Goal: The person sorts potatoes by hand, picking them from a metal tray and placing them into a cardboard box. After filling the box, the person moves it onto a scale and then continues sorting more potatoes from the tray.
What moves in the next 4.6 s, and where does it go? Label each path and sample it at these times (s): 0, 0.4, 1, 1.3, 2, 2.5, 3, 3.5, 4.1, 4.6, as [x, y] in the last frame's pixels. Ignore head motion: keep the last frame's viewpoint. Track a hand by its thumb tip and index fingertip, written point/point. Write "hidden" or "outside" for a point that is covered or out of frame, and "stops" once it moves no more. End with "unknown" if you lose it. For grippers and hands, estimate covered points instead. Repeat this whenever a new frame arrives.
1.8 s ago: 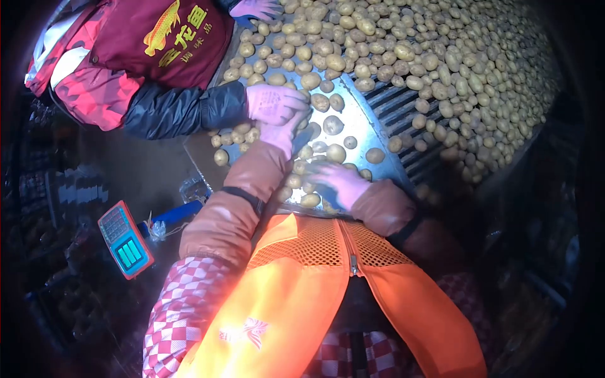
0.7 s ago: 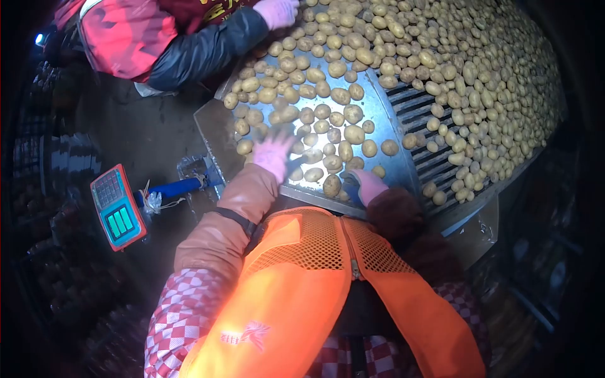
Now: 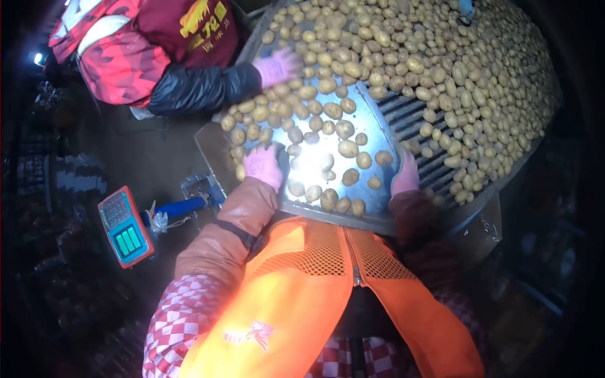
yellow potato: hidden hidden hidden hidden [374, 175] [380, 169] [422, 206] [401, 195] [374, 196] [354, 196]
left hand: [290, 157]/[284, 145] [328, 143]/[326, 126] [347, 157]/[352, 140] [358, 148]/[364, 133] [316, 138]/[308, 120] [327, 198]/[331, 170] [298, 157]/[288, 133] [332, 167]/[338, 141] [303, 182]/[295, 159] [312, 192]/[307, 165]
right hand: [385, 166]/[391, 147] [366, 157]/[364, 145] [361, 148]/[360, 137] [373, 164]/[374, 148] [377, 161]/[368, 153] [394, 166]/[383, 149] [431, 198]/[418, 189] [410, 188]/[400, 179] [382, 199]/[383, 196] [350, 186]/[346, 181]

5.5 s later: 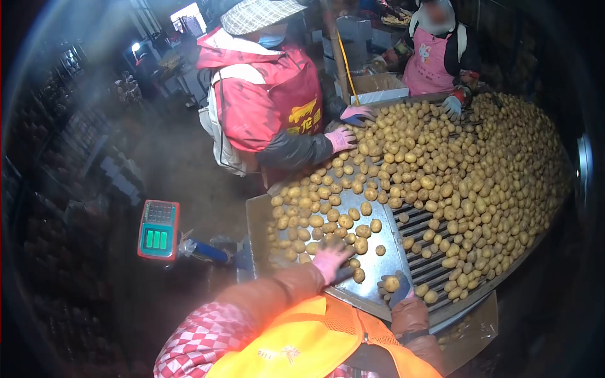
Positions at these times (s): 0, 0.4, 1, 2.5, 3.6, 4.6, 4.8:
yellow potato: [390, 283] [389, 269] [390, 265] hidden hidden hidden hidden
left hand: [350, 272]/[355, 253] [340, 249]/[343, 229] [342, 222]/[333, 201] [336, 259]/[342, 236] [327, 228]/[326, 220] [338, 228]/[333, 209] [323, 249]/[322, 228]
right hand: [400, 271]/[383, 279] [399, 255]/[385, 260] [393, 255]/[391, 254] [376, 265]/[376, 253] [380, 259]/[383, 250] [375, 261]/[376, 251] [386, 269]/[383, 257]

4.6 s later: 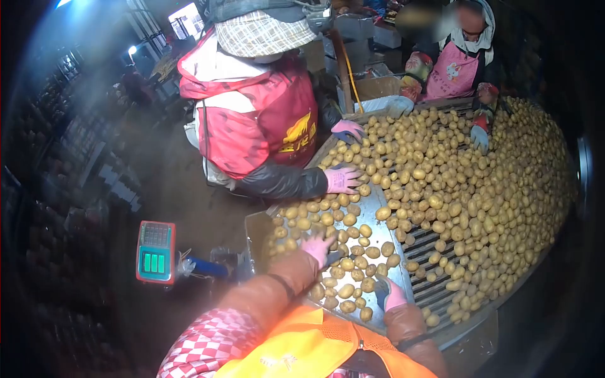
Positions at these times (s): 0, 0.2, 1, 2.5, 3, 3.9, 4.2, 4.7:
handful of small potatoes: hidden hidden hidden hidden hidden hidden [422, 261] [403, 310]
left hand: [339, 254]/[335, 234] [324, 276]/[323, 253] [328, 260]/[323, 240] [343, 265]/[346, 246] [343, 264]/[346, 246] [367, 262]/[375, 245] [347, 254]/[353, 239] [378, 248]/[380, 245]
right hand: [377, 288]/[379, 277] [389, 294]/[386, 281] [381, 278]/[389, 259] [407, 246]/[401, 244] [404, 231]/[401, 223] [396, 214]/[394, 209] [427, 246]/[422, 245] [413, 298]/[405, 289]

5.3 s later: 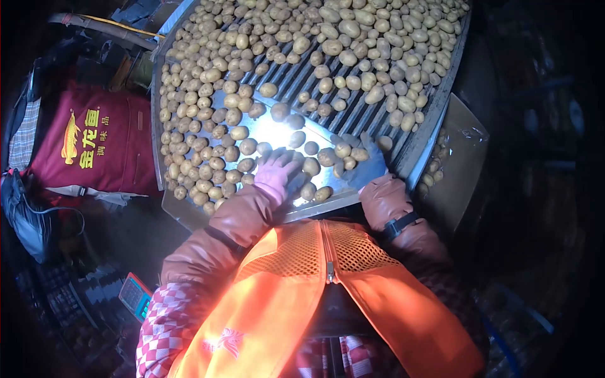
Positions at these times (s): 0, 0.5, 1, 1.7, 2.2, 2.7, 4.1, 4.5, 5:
handful of small potatoes: [352, 154] [355, 147] [359, 140] hidden hidden hidden hidden hidden hidden
large yellow potato: [327, 157] [327, 157] [327, 157] [327, 157] [327, 157] [338, 168] hidden hidden hidden
left hand: [300, 174]/[299, 156] [245, 193]/[236, 177] [246, 151]/[231, 137] [264, 162]/[256, 144] [284, 194]/[282, 172] [243, 203]/[237, 190] [272, 191]/[272, 185] [282, 189]/[274, 178] [209, 185]/[208, 175]
right hand: [359, 139]/[341, 136] [342, 104]/[346, 100] [368, 127]/[356, 118] [447, 245]/[443, 241] [392, 166]/[389, 154] [339, 154]/[329, 153] [304, 169]/[299, 166] [296, 179]/[286, 183] [275, 124]/[274, 121]

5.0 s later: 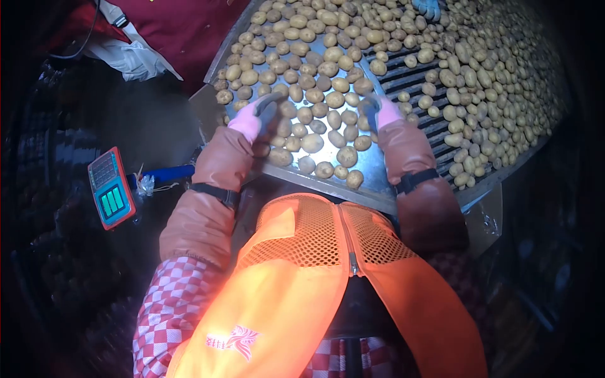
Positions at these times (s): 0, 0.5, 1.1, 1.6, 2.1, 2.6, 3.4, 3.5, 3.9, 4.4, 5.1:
handful of potatoes: hidden hidden hidden hidden hidden [391, 103] [414, 167] [420, 176] [424, 188] [427, 192] [453, 219]
blemished potato: hidden hidden hidden hidden hidden hidden [381, 109] [381, 109] [399, 127] [424, 156] [436, 185]
left hand: [273, 109]/[276, 98] [316, 144]/[321, 130] [321, 77]/[304, 58] [317, 142]/[318, 116] [297, 116]/[295, 106] [353, 57]/[340, 32] [343, 150]/[350, 135] [354, 156]/[359, 143] [378, 112]/[388, 102] [430, 135]/[435, 152] [440, 167]/[446, 183]
right hand: [370, 100]/[367, 96] [378, 142]/[362, 145] [434, 213]/[433, 196] [408, 137]/[407, 124] [347, 83]/[345, 79] [398, 86]/[377, 82] [416, 159]/[406, 151] [432, 165]/[413, 158] [439, 178]/[431, 163] [452, 188]/[435, 168] [469, 222]/[466, 201]

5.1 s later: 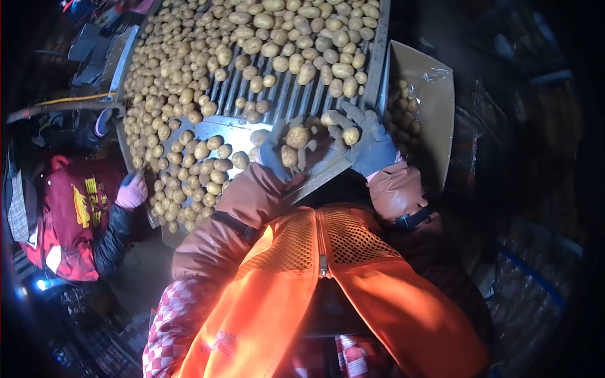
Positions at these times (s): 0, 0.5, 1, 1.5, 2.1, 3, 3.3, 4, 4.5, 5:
blemished potato: [297, 137] [317, 131] [357, 151] [356, 135] [324, 130] [456, 157] [475, 166] hidden hidden hidden
blemished potato: [289, 156] [310, 153] [353, 172] [349, 157] [325, 152] [451, 178] [468, 185] [447, 180] hidden hidden
left hand: [284, 122]/[310, 121] [295, 113]/[323, 113] [307, 119]/[323, 117] [227, 160]/[209, 150] [262, 170]/[251, 147] [258, 176]/[251, 157] [255, 174]/[250, 159] [256, 175]/[251, 161] [255, 175]/[250, 160] [241, 192]/[226, 172]
right hand: [366, 118]/[345, 106] [417, 210]/[413, 207] [378, 131]/[348, 128] [376, 119]/[345, 114] [337, 121]/[321, 113] [468, 149]/[459, 138] [489, 165]/[482, 148] [462, 167]/[452, 158] [471, 118]/[465, 113] [277, 134]/[274, 138]

